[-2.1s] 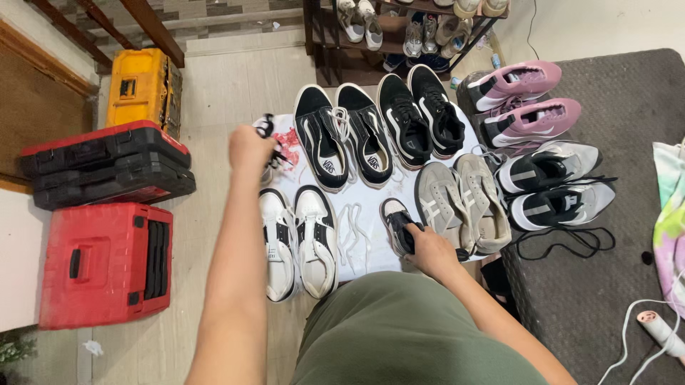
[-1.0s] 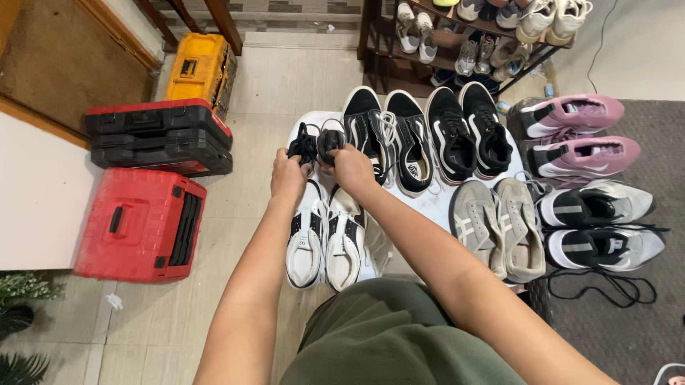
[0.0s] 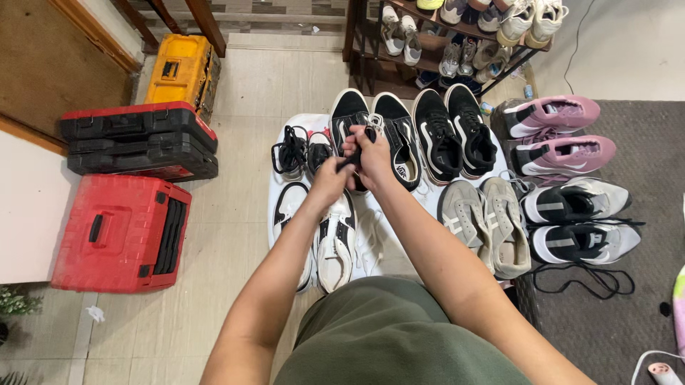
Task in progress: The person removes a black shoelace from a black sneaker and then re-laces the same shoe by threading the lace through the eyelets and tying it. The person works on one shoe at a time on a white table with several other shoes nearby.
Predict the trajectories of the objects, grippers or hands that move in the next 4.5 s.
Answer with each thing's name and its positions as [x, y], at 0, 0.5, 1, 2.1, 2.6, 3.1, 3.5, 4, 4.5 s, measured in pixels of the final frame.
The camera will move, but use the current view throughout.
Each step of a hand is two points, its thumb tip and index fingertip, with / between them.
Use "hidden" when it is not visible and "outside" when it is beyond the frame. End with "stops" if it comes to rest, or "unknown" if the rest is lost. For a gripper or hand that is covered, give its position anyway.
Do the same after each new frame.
small black and white child's sneaker: [319, 155] [321, 149] [318, 142] [392, 163] stops
short black shoelace: [353, 156] [322, 146] [312, 139] [391, 156] stops
black sneaker with black laces: [437, 136] [437, 136] [437, 136] [396, 132] [419, 129] [450, 199] [423, 259] [413, 246] [401, 241]
black sneaker with black laces: [471, 130] [471, 130] [471, 130] [437, 127] [469, 123] [543, 210] [500, 272] [483, 258] [465, 254]
beige sneaker: [464, 226] [464, 226] [464, 226] [442, 234] [437, 235] [455, 227] [470, 208] [464, 173] [470, 162]
beige sneaker: [505, 228] [505, 228] [505, 228] [488, 220] [486, 221] [505, 212] [528, 202] [519, 165] [530, 164]
long black shoelace: [438, 132] [438, 132] [438, 132] hidden hidden hidden [430, 257] [421, 244] [407, 242]
left hand: [352, 165]/[350, 164] [326, 156]/[312, 144] [336, 161]/[334, 141] [433, 163]/[433, 154] [461, 150]/[444, 138] [473, 258]/[454, 239] [444, 330]/[441, 314] [435, 312]/[434, 297] [422, 314]/[420, 294]
right hand: [359, 128]/[351, 126] [387, 167]/[385, 158] [422, 214]/[418, 202] [454, 261]/[467, 218] [448, 258]/[455, 223] [463, 241]/[471, 211] [480, 225]/[483, 202] [470, 188]/[473, 172] [516, 190]/[518, 175]

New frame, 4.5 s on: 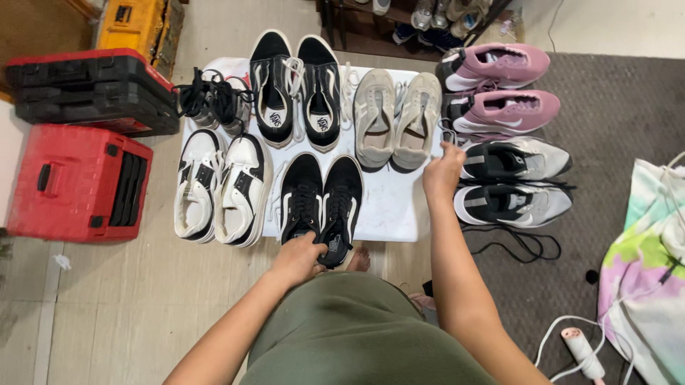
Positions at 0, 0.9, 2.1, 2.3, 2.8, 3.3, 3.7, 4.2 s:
black sneaker with black laces: [340, 212] [339, 216] [355, 210] stops
light grey shoelace: [449, 137] [445, 148] [398, 156] [402, 142] [421, 149] [447, 150] [430, 128] [433, 98]
left hand: [323, 273]/[324, 254] [360, 206]/[361, 194] [382, 171]/[366, 149] [417, 187]/[407, 144] [424, 160]/[426, 163] [385, 180]/[383, 147] [375, 180]/[377, 155] [367, 156]/[370, 151]
right hand: [439, 155]/[443, 140] [439, 167]/[444, 158] [429, 155]/[417, 154] [410, 150]/[398, 154] [427, 149]/[418, 147] [446, 149]/[441, 147] [425, 131]/[429, 128] [429, 113]/[429, 95]

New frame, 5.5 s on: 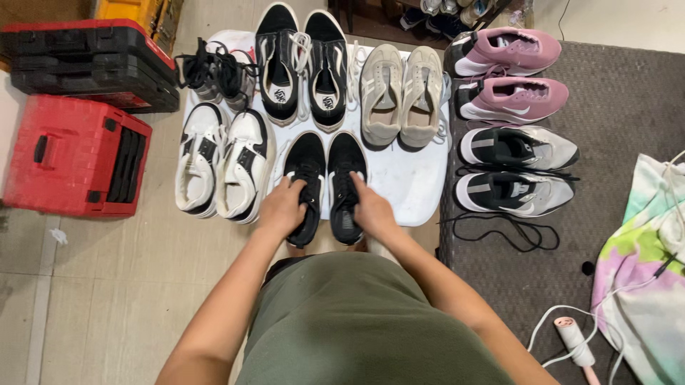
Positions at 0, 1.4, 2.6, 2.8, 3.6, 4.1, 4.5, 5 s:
black sneaker with black laces: [305, 186] [329, 183] stops
black sneaker with black laces: [347, 187] [367, 203] stops
long black shoelace: [307, 178] [322, 180] [330, 180] [328, 180] [329, 173] [328, 172] [332, 169] [334, 174]
left hand: [305, 207]/[306, 183] [318, 195]/[319, 182] [327, 158]/[331, 154] [316, 130]/[318, 127] [331, 150]/[331, 154] [335, 188]/[336, 173] [334, 178]/[331, 164] [335, 182]/[333, 165]
right hand: [359, 206]/[353, 170] [338, 189]/[346, 186] [349, 182]/[349, 179] [347, 184]/[344, 175] [342, 188]/[339, 174] [341, 169]/[339, 163] [365, 147]/[360, 147] [353, 165]/[350, 170]

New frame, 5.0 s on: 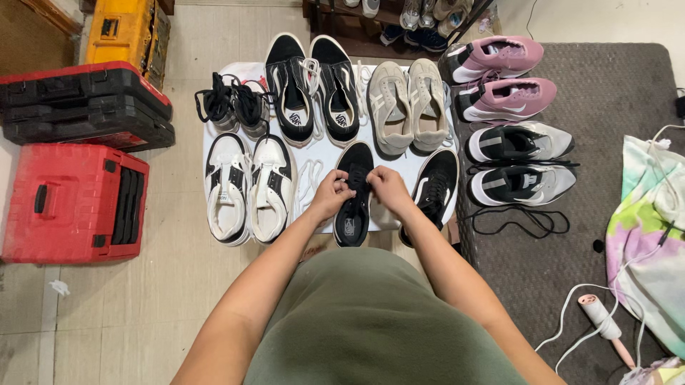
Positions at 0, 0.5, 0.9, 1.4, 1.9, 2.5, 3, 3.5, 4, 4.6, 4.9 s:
long black shoelace: [358, 185] [377, 160] [381, 166] [368, 197] [357, 192] [351, 187] [356, 189] [355, 190] [362, 192] [363, 199] [361, 185]
left hand: [352, 194]/[348, 178] [349, 192]/[348, 183] [351, 188]/[353, 184] [353, 180]/[356, 180] [356, 196]/[355, 179] [349, 165]/[344, 162] [354, 165]/[350, 164] [351, 166]/[347, 165] [350, 172]/[354, 171] [358, 193]/[355, 192] [362, 198]/[350, 212]
right hand: [370, 176]/[368, 180] [420, 123]/[415, 128] [416, 143]/[413, 152] [398, 169]/[407, 160] [362, 197]/[362, 196] [359, 203]/[368, 213] [360, 208]/[373, 220] [359, 222]/[372, 229] [372, 202]/[383, 209] [373, 194]/[372, 195] [367, 168]/[372, 166]

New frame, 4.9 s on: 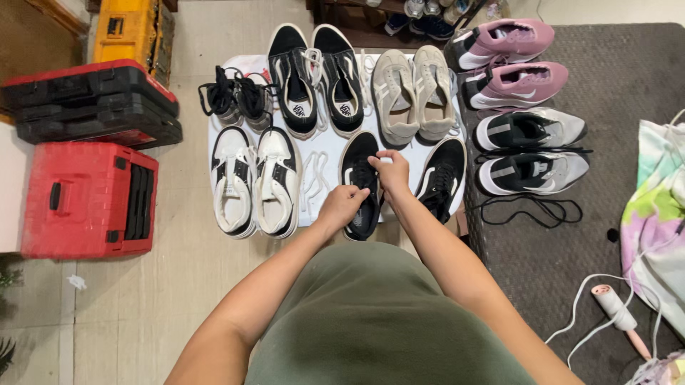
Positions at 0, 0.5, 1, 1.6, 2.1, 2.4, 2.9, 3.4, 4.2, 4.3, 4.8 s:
left hand: [367, 191]/[355, 205] [362, 202]/[354, 210] [358, 186]/[352, 193] [358, 163]/[359, 171] [355, 161]/[357, 168] [353, 157]/[354, 164] [354, 176]/[350, 163] [363, 187]/[357, 161] [358, 183]/[356, 160] [359, 183]/[359, 158] [362, 186]/[362, 156]
right hand: [372, 161]/[378, 159] [363, 153]/[359, 153] [380, 187]/[385, 187] [369, 205]/[369, 208] [383, 194]/[381, 196] [363, 197]/[373, 183] [375, 179]/[373, 185] [374, 179]/[372, 186] [366, 186]/[367, 182] stops

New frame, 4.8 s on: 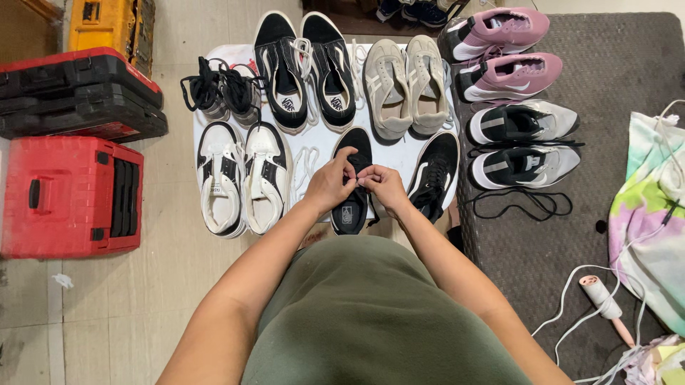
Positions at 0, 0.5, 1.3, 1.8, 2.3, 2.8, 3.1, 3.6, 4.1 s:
long black shoelace: [358, 180] [355, 184] [353, 182] [352, 183] [353, 181] [348, 175] [343, 170] [342, 169] [353, 172]
left hand: [354, 181]/[354, 151] [352, 185]/[352, 157] [348, 182]/[342, 162] [348, 182]/[354, 154] [349, 183]/[356, 161] [341, 172]/[332, 154] [344, 175]/[336, 155] [346, 177]/[336, 157] [328, 172]/[332, 170]
right hand: [360, 180]/[358, 176] [361, 184]/[358, 181] [357, 188]/[356, 182] [357, 187]/[357, 181] [355, 186]/[356, 181] [359, 173]/[359, 164] [351, 176]/[340, 154] [347, 181]/[336, 152] [389, 168]/[383, 159]

